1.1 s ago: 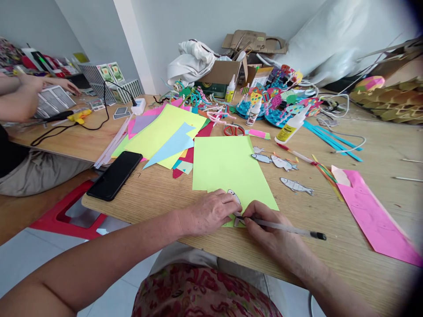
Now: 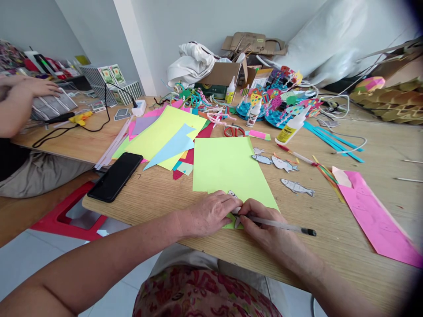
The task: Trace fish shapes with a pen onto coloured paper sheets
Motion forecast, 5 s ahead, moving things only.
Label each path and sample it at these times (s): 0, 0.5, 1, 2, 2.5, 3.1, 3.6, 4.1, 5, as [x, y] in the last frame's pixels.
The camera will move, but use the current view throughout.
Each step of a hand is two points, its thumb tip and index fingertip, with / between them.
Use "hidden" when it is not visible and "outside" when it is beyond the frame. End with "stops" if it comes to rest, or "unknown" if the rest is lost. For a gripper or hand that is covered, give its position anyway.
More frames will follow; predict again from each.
grey pen with black ends: [272, 223] [297, 227] [313, 259] [333, 245] [340, 243] [279, 247] [270, 246] [268, 248] [263, 248]
grey paper fish template with forked tail: [235, 207] [236, 210] [235, 207] [262, 185] [247, 195] [241, 206] [236, 207] stops
left hand: [229, 219]/[240, 210] [229, 219]/[241, 210] [232, 204]/[245, 201] [256, 177]/[268, 184] [244, 186]/[257, 194] [243, 197]/[252, 197] [227, 195]/[240, 201] [225, 196]/[237, 207] [223, 198]/[237, 209]
right hand: [243, 216]/[241, 220] [256, 214]/[257, 221] [276, 230]/[272, 233] [298, 223]/[294, 211] [302, 215]/[294, 213] [261, 225]/[249, 220] [252, 223]/[244, 223] [250, 222]/[243, 223] [252, 225]/[242, 224]

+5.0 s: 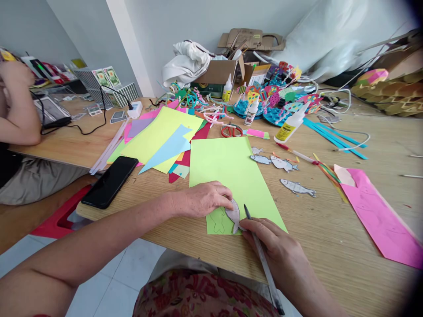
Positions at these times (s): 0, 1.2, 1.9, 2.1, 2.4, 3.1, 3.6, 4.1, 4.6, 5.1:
grey pen with black ends: [262, 254] [261, 253] [259, 251] [258, 252] [280, 253] [277, 228] [270, 251] [262, 250] [262, 249] [250, 248]
left hand: [220, 201]/[234, 212] [224, 201]/[236, 210] [226, 201]/[235, 210] [227, 200]/[235, 210] [232, 202]/[234, 209] [229, 201]/[233, 209] [230, 201]/[234, 209] [229, 201]/[234, 209] [230, 203]/[234, 209] [230, 205]/[235, 208]
right hand: [250, 230]/[239, 229] [248, 228]/[239, 227] [248, 227]/[238, 226] [247, 228]/[237, 227] [248, 224]/[240, 227] [243, 212]/[239, 217] [248, 226]/[238, 224] [243, 226]/[234, 222] [247, 228]/[237, 223] [250, 226]/[237, 223]

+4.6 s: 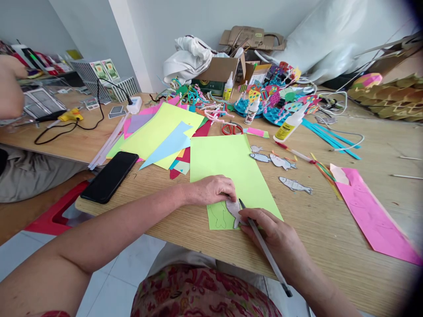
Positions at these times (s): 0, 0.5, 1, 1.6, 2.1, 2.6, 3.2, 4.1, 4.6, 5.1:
grey pen with black ends: [262, 243] [250, 241] [250, 242] [277, 249] [268, 211] [261, 212] [262, 215] [269, 220] [279, 228] [325, 249]
right hand: [247, 223]/[238, 218] [251, 221]/[238, 218] [250, 222]/[238, 219] [247, 219]/[244, 220] [237, 205]/[237, 210] [234, 205]/[233, 208] [234, 207]/[234, 212] [238, 213]/[238, 219] [244, 219]/[245, 226] [275, 220]/[270, 219]

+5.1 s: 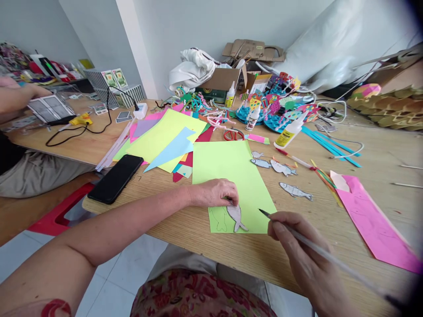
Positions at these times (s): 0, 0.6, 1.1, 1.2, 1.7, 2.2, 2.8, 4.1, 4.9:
grey pen with black ends: [324, 254] [302, 260] [331, 254] [319, 252] [340, 242] [329, 219] [322, 201] [321, 226] [284, 249]
grey paper fish template with forked tail: [234, 212] [234, 209] [258, 193] [261, 203] [279, 205] [285, 195] [291, 187] stops
dark-outlined paper fish template with rounded tail: [261, 163] [261, 163] [261, 163] [261, 163] [261, 163] [261, 163] [262, 163] [268, 188] [260, 211]
left hand: [231, 206]/[235, 208] [229, 210]/[236, 204] [248, 191]/[261, 196] [250, 199]/[265, 207] [259, 203]/[272, 196] [232, 164]/[237, 163] [258, 165]/[262, 159] [263, 183]/[275, 176] [233, 186]/[244, 196]
right hand: [275, 224]/[270, 223] [275, 233]/[265, 229] [290, 225]/[287, 215] [286, 225]/[283, 217] [302, 217]/[299, 214] unknown

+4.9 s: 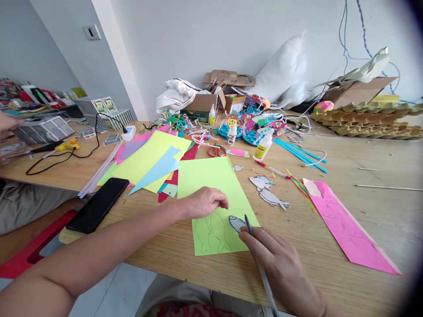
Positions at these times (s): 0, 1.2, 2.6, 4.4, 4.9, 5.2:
grey pen with black ends: [260, 262] [251, 264] [251, 264] [314, 253] [264, 226] [261, 227]
left hand: [215, 202]/[226, 211] [215, 208]/[231, 218] [215, 200]/[225, 206] [219, 211]/[231, 226] [229, 222]/[230, 225] [230, 222]/[230, 225]
right hand: [256, 245]/[240, 239] [248, 245]/[235, 248] [247, 245]/[235, 247] [268, 242]/[261, 239] [240, 230]/[237, 233] [238, 229]/[236, 233]

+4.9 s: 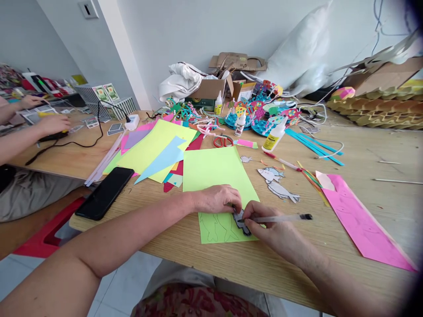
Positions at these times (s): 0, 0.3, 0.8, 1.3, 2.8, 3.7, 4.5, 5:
grey pen with black ends: [274, 218] [271, 219] [269, 219] [268, 219] [266, 216] [266, 215] [279, 239] [278, 236]
left hand: [236, 213]/[237, 216] [236, 214]/[237, 216] [237, 214]/[237, 216] [235, 213]/[235, 215] [230, 202]/[234, 214] [229, 201]/[234, 210] [229, 199]/[241, 208] [229, 223]/[237, 226]
right hand: [248, 221]/[245, 225] [246, 220]/[244, 224] [244, 220]/[243, 224] [241, 215]/[241, 220] [239, 213]/[240, 217] [239, 210]/[238, 213] [251, 218]/[247, 218] [251, 216]/[248, 217]

